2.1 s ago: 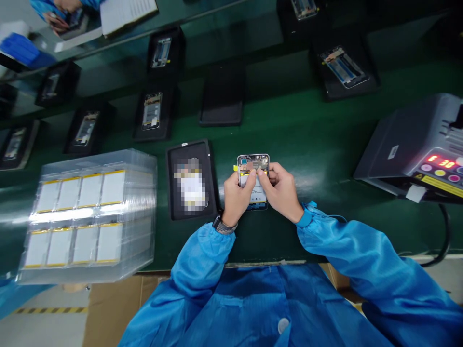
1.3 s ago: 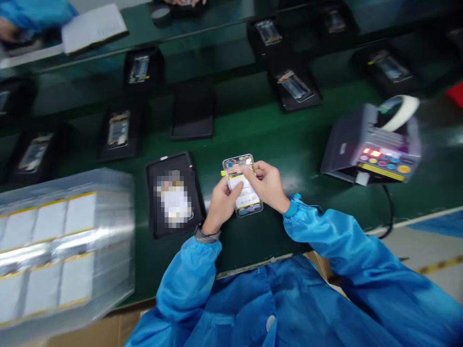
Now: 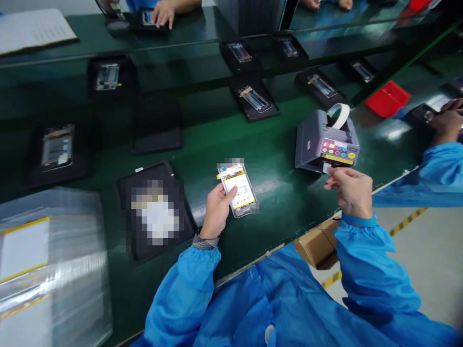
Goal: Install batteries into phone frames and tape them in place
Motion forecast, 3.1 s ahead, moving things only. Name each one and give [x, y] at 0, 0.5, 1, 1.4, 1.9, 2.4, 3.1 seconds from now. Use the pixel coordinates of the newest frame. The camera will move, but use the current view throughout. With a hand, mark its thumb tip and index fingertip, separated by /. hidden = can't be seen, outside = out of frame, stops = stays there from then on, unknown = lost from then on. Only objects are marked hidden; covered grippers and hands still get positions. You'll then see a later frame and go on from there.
phone frame with white battery: [237, 188] [239, 187] [239, 185] [239, 185] [238, 186] [213, 180] [197, 160]
small piece of white tape: [327, 169] [253, 200] [249, 200] [248, 200] hidden hidden hidden
left hand: [241, 187]/[236, 181] [240, 186]/[237, 180] [239, 185]/[236, 180] [240, 185]/[236, 180] [238, 187]/[236, 180] [211, 181]/[210, 174] [200, 160]/[196, 154]
right hand: [329, 169]/[332, 172] [254, 200]/[259, 203] [249, 201]/[254, 203] [249, 201]/[256, 204] [243, 204]/[252, 202] [213, 199]/[221, 194] [196, 184]/[199, 179]

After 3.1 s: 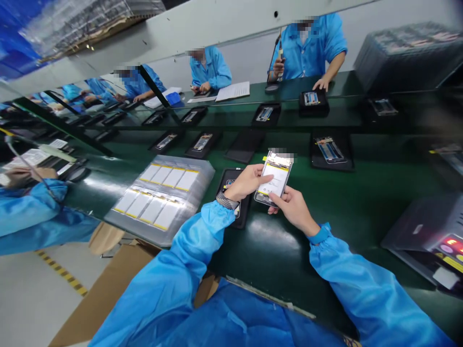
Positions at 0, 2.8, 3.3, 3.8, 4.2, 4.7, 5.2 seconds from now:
phone frame with white battery: [274, 178] [222, 143] stops
phone frame with blue strips: [330, 149] hidden hidden [302, 187] [287, 196] [291, 195] [293, 195]
white battery with yellow edges: hidden [154, 205] [144, 203] [208, 201] [273, 198] [284, 199] [286, 201]
left hand: [279, 179]/[277, 174] [152, 208]/[149, 202] [147, 208]/[142, 207] unknown

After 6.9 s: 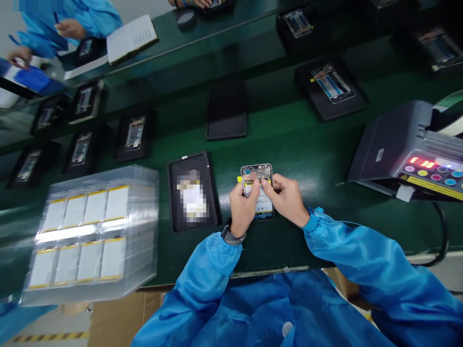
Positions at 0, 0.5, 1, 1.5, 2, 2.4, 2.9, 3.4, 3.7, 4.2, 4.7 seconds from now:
phone frame with blue strips: [258, 191] [259, 192] [258, 192] [259, 188] [260, 189] [260, 190] [258, 186] [257, 187] [256, 187] [257, 187] [249, 184]
white battery with yellow edges: [259, 195] [261, 196] [260, 197] [261, 191] [261, 191] [260, 192] [260, 188] [257, 189] [257, 189] [258, 189] [250, 187]
small piece of white tape: [405, 193] [405, 193] [405, 193] [405, 193] [405, 193] [404, 193] [288, 204] [271, 202] [270, 203] hidden hidden
left hand: [260, 180]/[258, 182] [260, 181]/[260, 183] [260, 183]/[258, 185] [262, 183]/[259, 177] [262, 184]/[260, 177] [264, 187]/[261, 178] [263, 184]/[262, 177] [262, 184]/[261, 176] [262, 184]/[260, 177] [262, 185]/[260, 178] [253, 182]/[251, 174]
right hand: [262, 182]/[275, 193] [264, 183]/[279, 195] [264, 184]/[281, 195] [339, 189]/[337, 191] [415, 196]/[410, 205] [403, 197]/[407, 201] [291, 208]/[296, 211] [269, 204]/[275, 206] [269, 204]/[275, 207] [265, 207]/[277, 194] [250, 192]/[257, 195]

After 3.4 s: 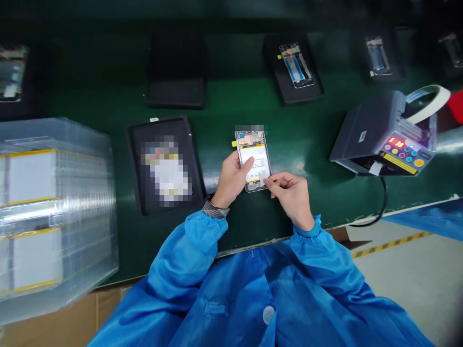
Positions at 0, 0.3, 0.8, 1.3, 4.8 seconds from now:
phone frame with blue strips: [253, 160] [253, 161] [256, 160] [250, 156] [92, 20]
phone frame with blue strips: [296, 65] [296, 65] [296, 65] [296, 65] [248, 134]
white battery with yellow edges: [254, 163] [254, 162] [257, 163] [251, 160] [92, 24]
left hand: [259, 157]/[254, 151] [260, 157]/[253, 152] [260, 158]/[254, 152] [252, 153]/[246, 147] [205, 140]/[200, 138]
right hand: [264, 179]/[268, 183] [264, 179]/[268, 184] [259, 182]/[269, 170] [249, 164]/[251, 170] [263, 144]/[263, 136]

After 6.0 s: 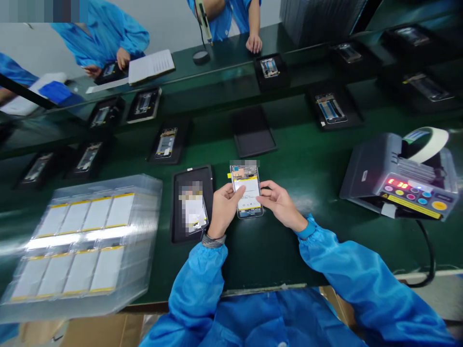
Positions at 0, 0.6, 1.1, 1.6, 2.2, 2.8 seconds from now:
phone frame with blue strips: [247, 190] [254, 198] [255, 198] [254, 199] [258, 200] [264, 201]
white battery with yellow edges: [247, 193] [255, 202] [256, 203] [255, 204] [258, 205] [265, 205]
left hand: [248, 187]/[242, 184] [254, 189]/[254, 191] [256, 191]/[254, 191] [255, 191]/[253, 193] [257, 193]/[256, 196] [266, 199]/[261, 193]
right hand: [256, 197]/[259, 191] [261, 191]/[260, 189] [260, 191]/[262, 190] [260, 192]/[262, 191] [260, 192]/[264, 193] [268, 183]/[269, 184]

